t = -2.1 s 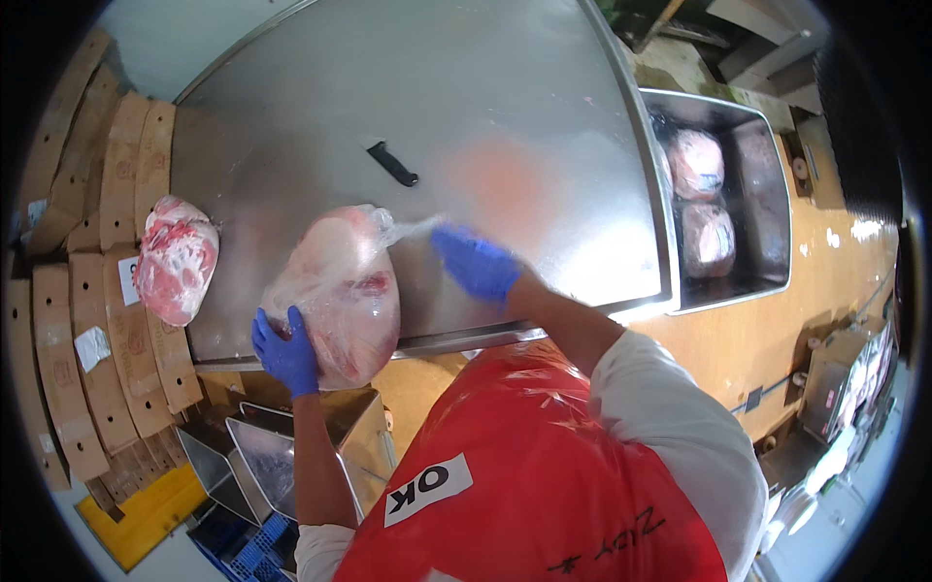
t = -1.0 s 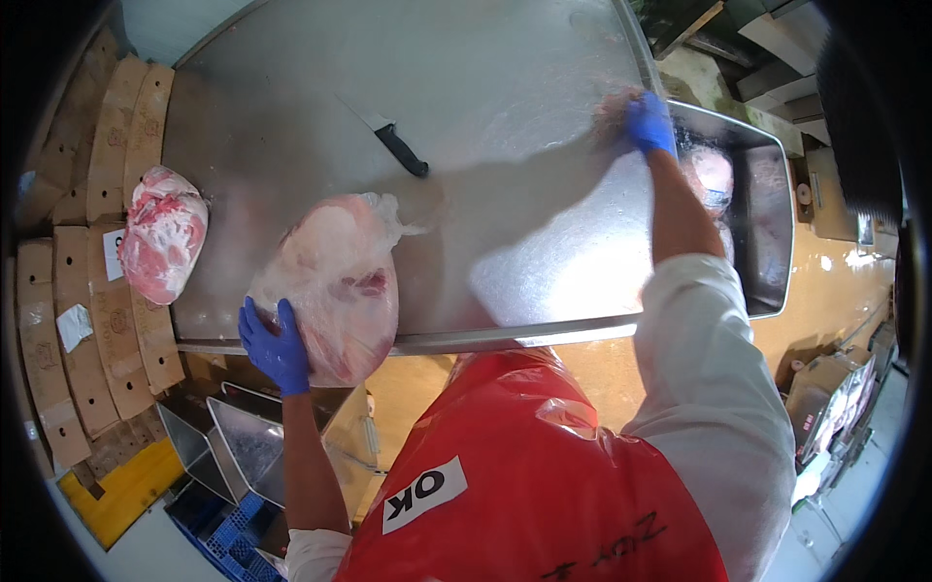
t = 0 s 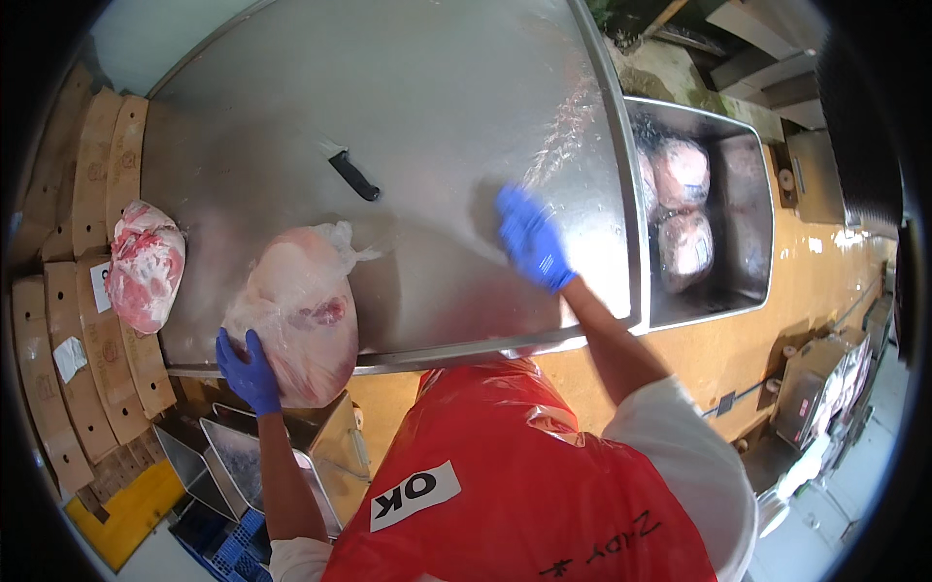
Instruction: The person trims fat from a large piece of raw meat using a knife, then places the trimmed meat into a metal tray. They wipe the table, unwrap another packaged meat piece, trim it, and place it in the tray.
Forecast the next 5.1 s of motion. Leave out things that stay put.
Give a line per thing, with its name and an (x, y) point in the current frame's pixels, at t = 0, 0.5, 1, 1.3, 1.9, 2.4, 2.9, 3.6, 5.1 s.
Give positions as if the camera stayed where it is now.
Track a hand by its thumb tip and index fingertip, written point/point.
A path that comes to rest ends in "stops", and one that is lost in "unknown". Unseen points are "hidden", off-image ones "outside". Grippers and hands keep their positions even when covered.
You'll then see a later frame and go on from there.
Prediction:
right hand: (512, 221)/(506, 194) (585, 71)/(596, 54) (430, 174)/(427, 143) (605, 106)/(620, 88) (562, 252)/(570, 221) (491, 305)/(498, 267) (628, 254)/(648, 229) (531, 170)/(547, 141) (616, 274)/(636, 250)

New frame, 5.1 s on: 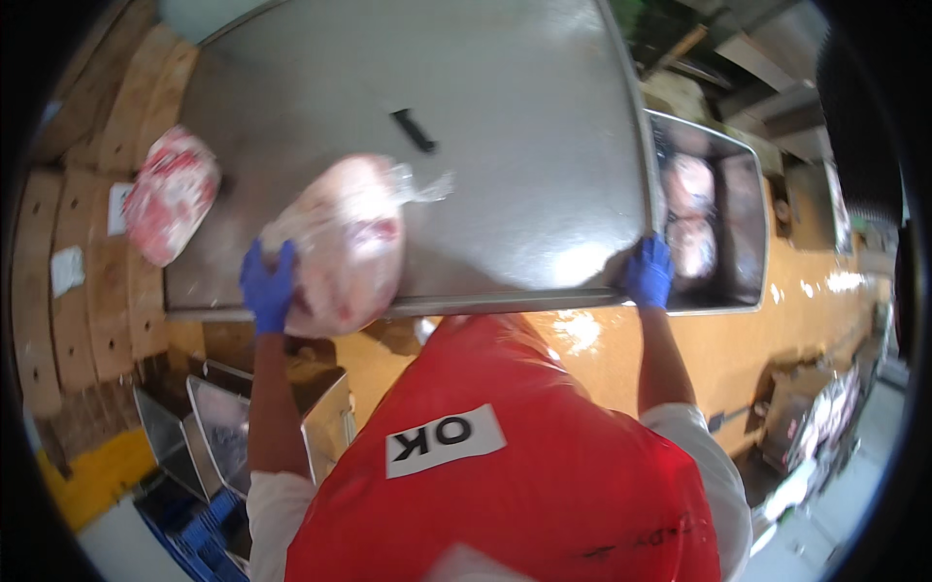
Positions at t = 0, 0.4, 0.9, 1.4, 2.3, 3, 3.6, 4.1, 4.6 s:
large raw pork leg: (341, 247) (343, 246) (331, 257) (321, 252) (306, 270) (359, 248) (399, 225) (418, 224) (425, 223)
clear plastic wrap: (348, 230) (344, 224) (340, 223) (332, 225) (319, 239) (364, 235) (387, 214) (427, 223) (473, 208)
left hand: (288, 248)/(259, 243) (298, 244)/(262, 231) (315, 275)/(269, 255) (374, 243)/(360, 244) (376, 235)/(377, 234) (367, 294)/(355, 277) (347, 233)/(347, 217) (412, 327)/(418, 319) (483, 307)/(479, 312)
right hand: (629, 256)/(647, 236) (492, 223)/(496, 190) (436, 193)/(422, 162) (406, 194)/(408, 179) (382, 284)/(380, 258) (347, 168)/(356, 174) (420, 187)/(425, 151) (502, 223)/(505, 211) (572, 211)/(570, 212)

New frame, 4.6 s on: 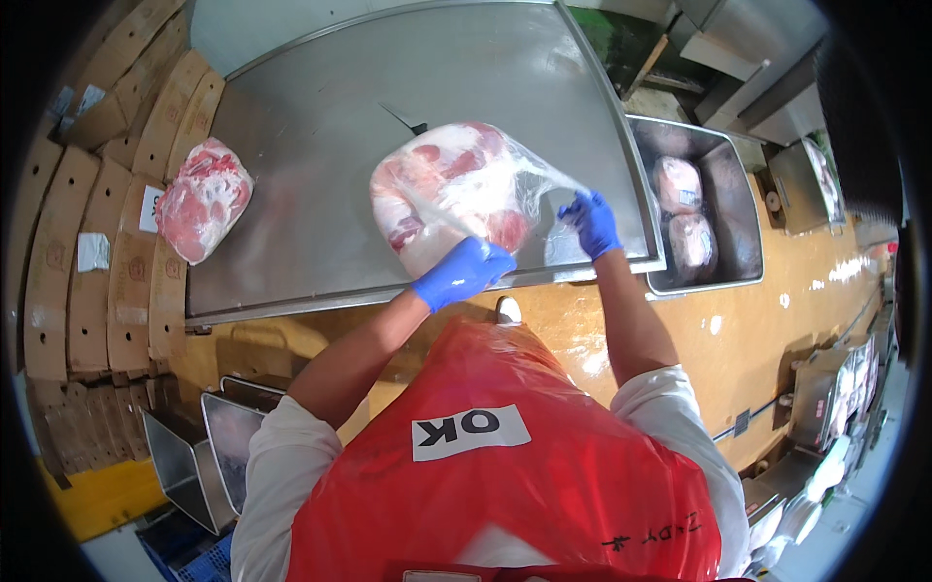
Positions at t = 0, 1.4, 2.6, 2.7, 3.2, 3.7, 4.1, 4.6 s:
large raw pork leg: (450, 196) (468, 194) (467, 210) (454, 210) (475, 201) (464, 214) stops
clear plastic wrap: (488, 192) (483, 168) (381, 193) (367, 205) (470, 168) (469, 147) (383, 203) (367, 250)
left hand: (506, 266)/(503, 276) (485, 248)/(467, 184) (284, 191)/(293, 185) (275, 226)/(280, 221) (423, 179)/(385, 152) (389, 129)/(394, 134) (332, 186)/(338, 185) (313, 272)/(321, 274)
right hand: (572, 194)/(570, 196) (526, 190)/(523, 199) (470, 257)/(463, 209) (474, 252)/(468, 205) (537, 134)/(545, 139) (551, 103)/(554, 109) (483, 197)/(480, 162) (576, 253)/(574, 246)

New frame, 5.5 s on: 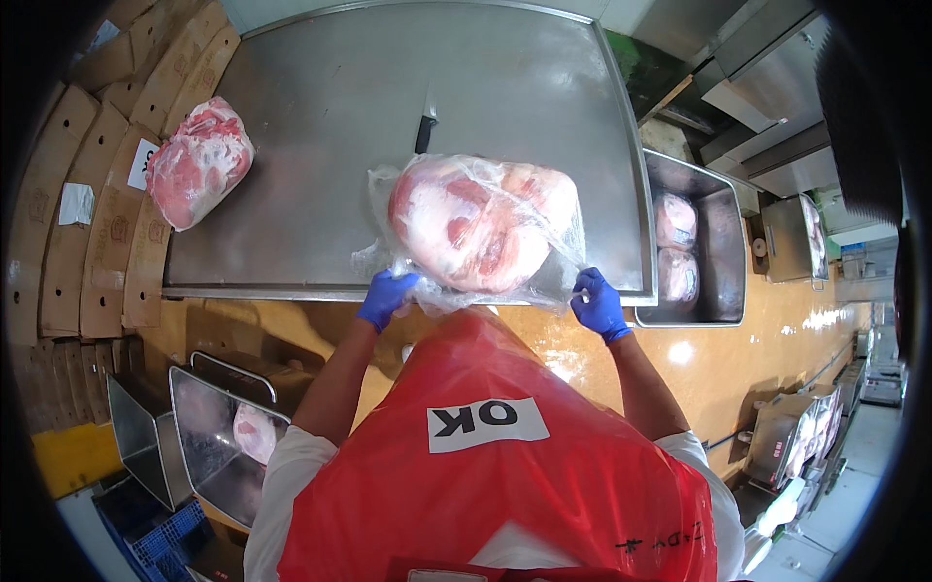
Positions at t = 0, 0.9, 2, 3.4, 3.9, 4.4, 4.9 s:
large raw pork leg: (481, 223) (481, 221) (577, 169) (567, 208) (577, 207) (577, 207) (570, 211)
clear plastic wrap: (466, 279) (446, 282) (522, 179) (416, 220) (486, 205) (506, 233) (474, 219)
left hand: (416, 273)/(419, 271) (411, 283)/(416, 286) (493, 122)/(504, 122) (279, 251)/(278, 229) (479, 222)/(479, 207) (514, 212)/(512, 206) (464, 176)/(476, 176)
right hand: (578, 292)/(575, 283) (558, 243)/(556, 239) (619, 236)/(609, 239) (630, 200)/(632, 190) (474, 223)/(468, 208) (502, 234)/(496, 238) (613, 236)/(635, 230)

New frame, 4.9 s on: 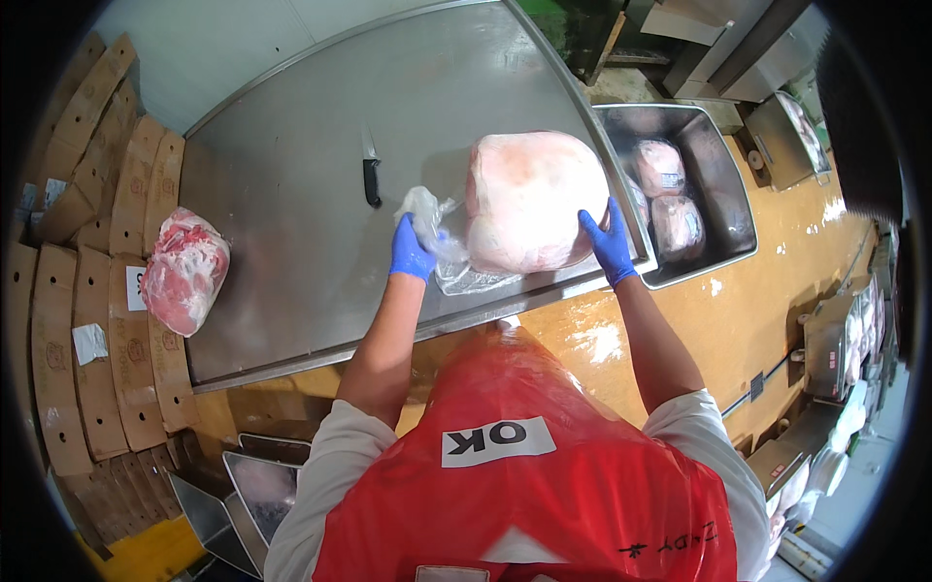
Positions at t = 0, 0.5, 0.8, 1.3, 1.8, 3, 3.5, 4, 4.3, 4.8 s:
large raw pork leg: (536, 201) (499, 233) (449, 238) (513, 131) (481, 134) (471, 267) (472, 264) (489, 261) (492, 259) (490, 135)
clear plastic wrap: (441, 244) (441, 314) (408, 283) (381, 203) (333, 308) (369, 292) (442, 337) (454, 338) (459, 338) (465, 170)
left hand: (416, 207)/(429, 202) (423, 275)/(432, 279) (410, 238)/(407, 245) (345, 224)/(299, 181) (242, 356)/(255, 364) (302, 278)/(306, 280) (430, 332)/(431, 318) (441, 330)/(450, 327) (440, 325)/(451, 322) (419, 152)/(435, 151)
right hand: (582, 215)/(606, 198) (548, 224)/(575, 202) (511, 202)/(516, 204) (577, 129)/(572, 118) (478, 176)/(448, 153) (591, 320)/(596, 309) (552, 183)/(559, 182) (573, 263)/(557, 259) (566, 294)/(559, 302) (591, 157)/(579, 156)

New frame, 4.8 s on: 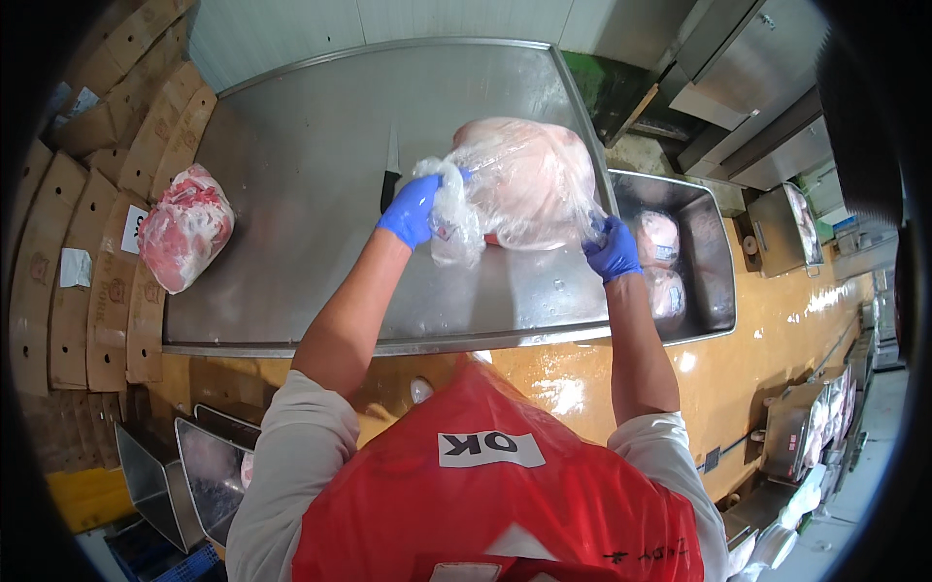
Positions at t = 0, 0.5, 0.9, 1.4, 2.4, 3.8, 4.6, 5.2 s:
large raw pork leg: (523, 183) (533, 173) (533, 173) (533, 173) (504, 217) (450, 252) (483, 258) (519, 253)
clear plastic wrap: (484, 207) (470, 283) (499, 271) (478, 299) (419, 303) (374, 309) (392, 258) (433, 240)
left hand: (447, 180)/(461, 182) (402, 307)/(408, 301) (513, 276)/(520, 279) (463, 291)/(467, 293) (385, 282)/(398, 282) (383, 312)/(381, 301) (376, 244)/(371, 222) (477, 202)/(474, 184)
right hand: (600, 220)/(590, 217) (540, 326)/(538, 322) (493, 339)/(494, 332) (519, 284)/(534, 253) (463, 232)/(460, 200) (448, 329)/(462, 265) (521, 329)/(523, 325) (515, 297)/(518, 277)

